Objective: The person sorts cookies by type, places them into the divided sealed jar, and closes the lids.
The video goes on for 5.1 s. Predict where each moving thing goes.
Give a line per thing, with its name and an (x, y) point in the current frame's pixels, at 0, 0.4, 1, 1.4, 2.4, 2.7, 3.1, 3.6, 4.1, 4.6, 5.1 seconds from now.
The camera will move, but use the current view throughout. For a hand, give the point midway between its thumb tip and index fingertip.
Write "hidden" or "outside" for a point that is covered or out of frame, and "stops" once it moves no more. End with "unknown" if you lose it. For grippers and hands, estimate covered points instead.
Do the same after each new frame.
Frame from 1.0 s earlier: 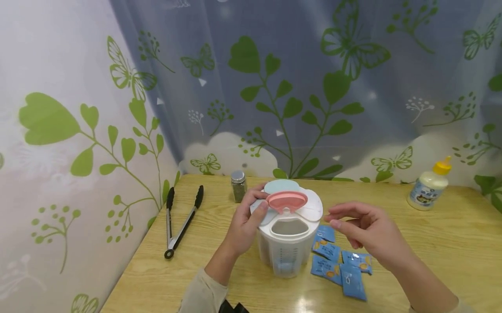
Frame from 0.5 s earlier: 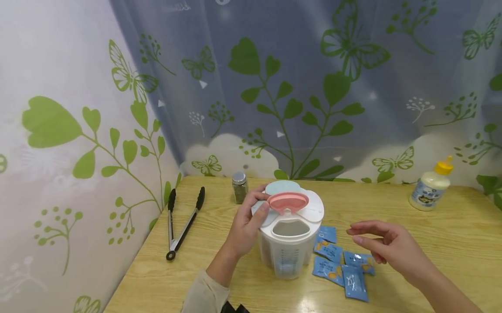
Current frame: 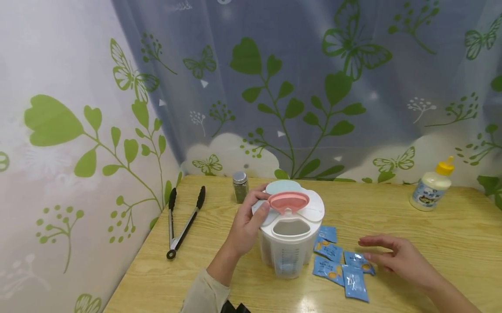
blue cookie packet: (359, 263) (360, 262) (360, 250) (361, 246) (343, 216) (326, 208) (301, 210) hidden hidden hidden hidden
right hand: (357, 242) (356, 251) (360, 247) (359, 234) (343, 208) (328, 203) (306, 207) (304, 221) (326, 225) (339, 253) (348, 266)

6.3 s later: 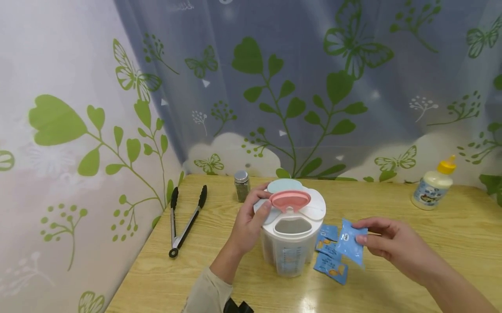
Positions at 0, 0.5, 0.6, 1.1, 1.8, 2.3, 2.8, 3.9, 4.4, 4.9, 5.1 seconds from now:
blue cookie packet: (351, 242) (316, 215) (310, 211) (294, 222) hidden hidden hidden hidden hidden hidden hidden
blue cookie packet: (331, 268) (331, 268) (331, 268) (331, 268) (331, 268) (331, 268) (330, 268) (338, 261) (347, 251) (345, 233) (339, 226)
right hand: (351, 230) (318, 205) (313, 202) (303, 213) (332, 219) (333, 250) (332, 261) (343, 252) (348, 235) (349, 218) (342, 210)

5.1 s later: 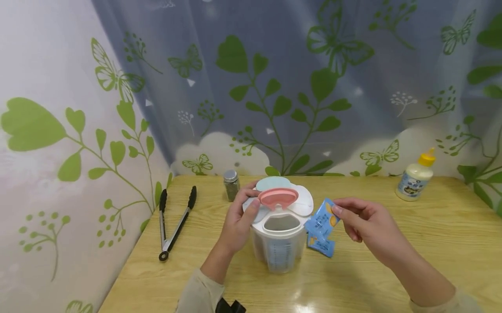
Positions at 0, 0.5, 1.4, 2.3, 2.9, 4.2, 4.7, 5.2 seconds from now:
blue cookie packet: (322, 221) (298, 205) hidden hidden hidden hidden hidden hidden
blue cookie packet: (321, 246) (321, 246) (321, 246) (321, 246) (321, 244) (331, 227) (339, 208) (317, 205)
right hand: (328, 205) (310, 194) (314, 204) (318, 227) (317, 238) (328, 222) (338, 208) (318, 204)

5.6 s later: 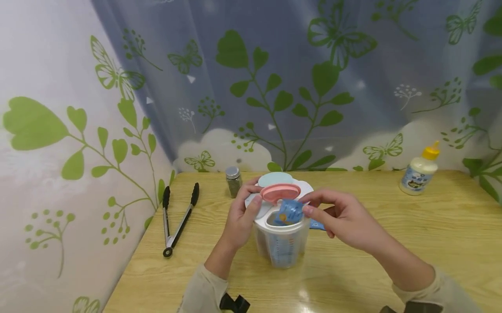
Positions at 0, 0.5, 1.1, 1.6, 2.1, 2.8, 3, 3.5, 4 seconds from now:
blue cookie packet: (317, 224) (317, 224) (317, 224) (319, 222) (321, 219) (335, 202) (338, 197) (313, 199) hidden
right hand: (301, 205) (319, 196) (319, 202) (317, 215) (317, 216) (338, 203) (340, 195) (315, 198) (300, 202)

